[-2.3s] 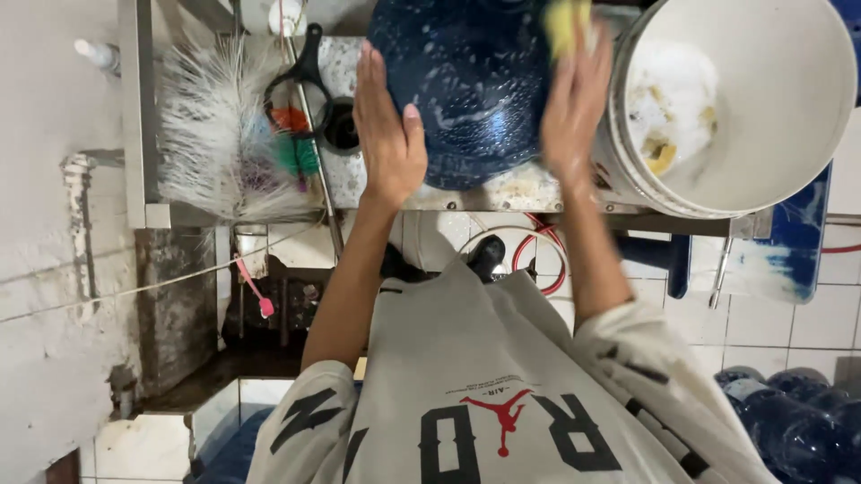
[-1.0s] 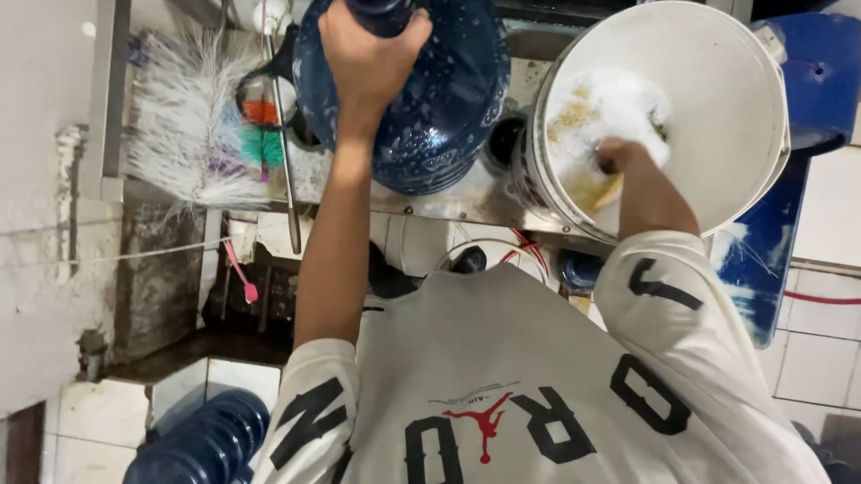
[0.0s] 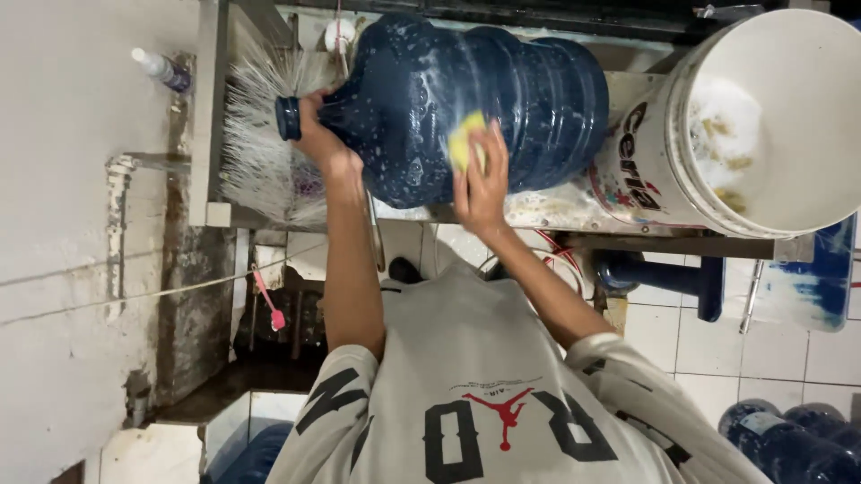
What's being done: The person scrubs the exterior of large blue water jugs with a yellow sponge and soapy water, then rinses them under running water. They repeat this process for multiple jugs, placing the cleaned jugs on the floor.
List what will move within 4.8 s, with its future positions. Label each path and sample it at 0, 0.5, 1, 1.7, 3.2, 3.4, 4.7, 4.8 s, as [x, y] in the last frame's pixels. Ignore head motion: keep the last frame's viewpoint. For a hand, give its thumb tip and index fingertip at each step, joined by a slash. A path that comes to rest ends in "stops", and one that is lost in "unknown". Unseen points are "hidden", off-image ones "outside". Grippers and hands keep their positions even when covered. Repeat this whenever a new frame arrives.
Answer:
large blue water jug: [457, 112] [457, 119] [465, 132] [465, 141] [465, 137] [456, 144] [471, 133] [471, 135]
yellow sponge with green pad: [467, 140] [482, 145] [533, 155] [519, 64] [607, 112] [589, 79] [466, 58] [481, 113]
left hand: [315, 102]/[321, 98] [311, 102]/[318, 98] [318, 143]/[325, 133] [323, 165]/[318, 162] [318, 161]/[319, 156] [303, 156]/[311, 154] [324, 125]/[331, 122] [317, 121]/[323, 119]
right hand: [462, 154]/[465, 122] [473, 159]/[480, 129] [526, 168]/[537, 130] [531, 88]/[527, 75] [609, 123]/[592, 122] [593, 90]/[587, 92] [477, 87]/[474, 63] [476, 141]/[475, 115]

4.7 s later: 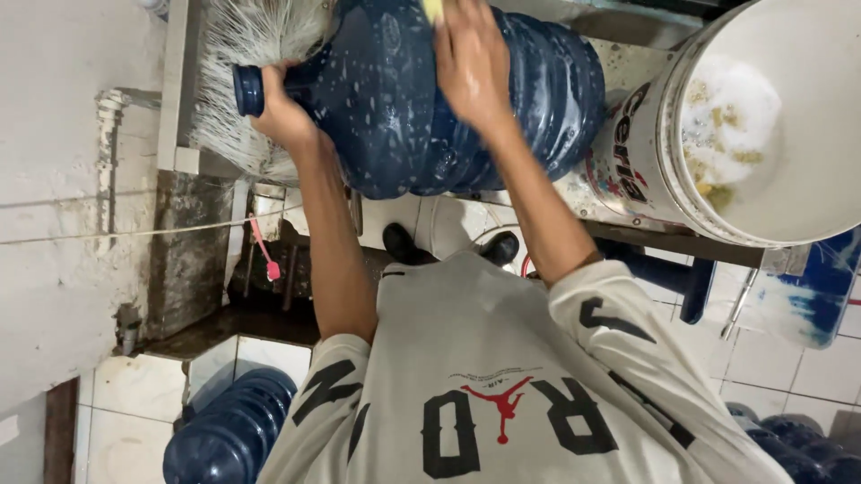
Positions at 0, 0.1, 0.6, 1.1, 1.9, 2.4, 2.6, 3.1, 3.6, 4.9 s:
large blue water jug: [441, 97] [442, 99] [440, 83] [445, 93] [473, 100] [466, 102] [470, 101] [469, 97] [469, 103] [453, 108]
yellow sponge with green pad: [435, 9] [446, 75] [371, 99] outside [357, 112] [465, 128] [484, 120] [528, 132] [517, 158] [583, 33]
left hand: [278, 72]/[288, 70] [271, 67]/[279, 65] [271, 52]/[279, 59] [276, 59]/[280, 66] [304, 87]/[312, 88] [294, 97]/[312, 100] [302, 98]/[315, 105] [303, 97]/[311, 104] [301, 101]/[310, 110] [295, 98]/[306, 103]
right hand: [445, 45]/[444, 17] [440, 106]/[440, 76] [382, 130]/[368, 107] [397, 26]/[389, 4] [379, 136]/[364, 122] [459, 150]/[455, 123] [478, 137]/[478, 109] [515, 141]/[523, 113] [517, 163]/[523, 140] [584, 62]/[592, 36]

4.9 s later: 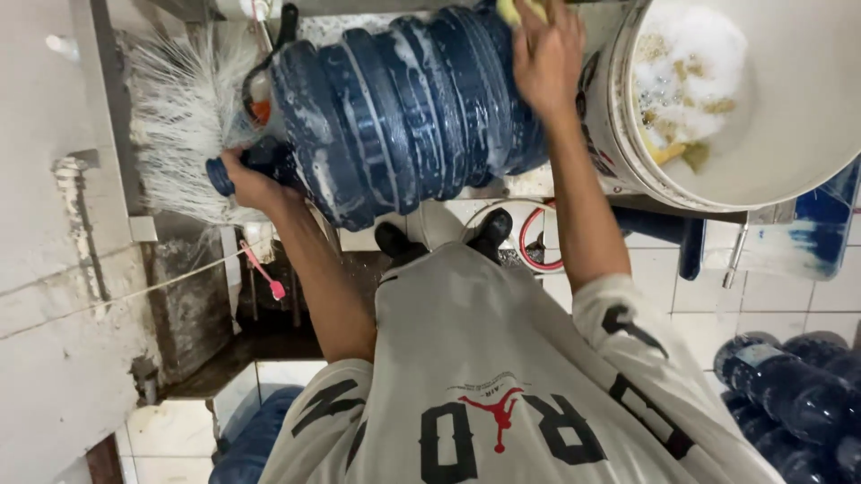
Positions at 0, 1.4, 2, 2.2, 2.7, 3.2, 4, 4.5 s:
large blue water jug: [401, 114] [391, 95] [390, 100] [387, 92] [378, 92] [380, 93] [362, 107] [365, 99]
yellow sponge with green pad: [518, 9] [450, 9] [433, 125] [412, 112] [353, 156] [348, 182] outside [325, 39]
left hand: [233, 144]/[247, 145] [206, 129]/[212, 120] [208, 123]/[219, 120] [208, 118]/[215, 119] [203, 128]/[212, 131] [206, 145]/[223, 145] [179, 129]/[186, 118] [184, 122]/[194, 111]
right hand: [526, 41]/[529, 10] [463, 50]/[465, 25] [430, 132]/[439, 112] [410, 119]/[414, 104] [350, 157]/[352, 142] [361, 185]/[377, 165] [481, 24]/[481, 3] [341, 80]/[335, 43]

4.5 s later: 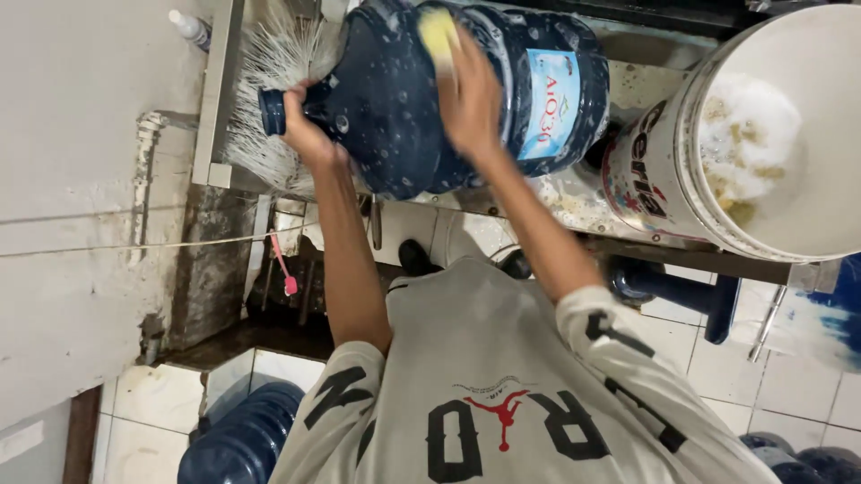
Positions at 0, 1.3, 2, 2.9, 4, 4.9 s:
large blue water jug: [452, 98] [445, 112] [448, 105] [456, 105] [444, 97] [408, 129]
yellow sponge with green pad: [439, 36] [539, 145] [608, 71] [501, 119] [558, 108] [535, 86]
left hand: [297, 83]/[307, 77] [287, 129]/[292, 121] [289, 116]/[302, 114] [293, 100]/[301, 98] [280, 113]/[292, 117] [265, 125]/[290, 117]
right hand: [443, 73]/[444, 43] [528, 147]/[544, 117] [609, 85]/[602, 90] [495, 138]/[498, 108] [550, 125]/[554, 104] [531, 118]/[525, 105]

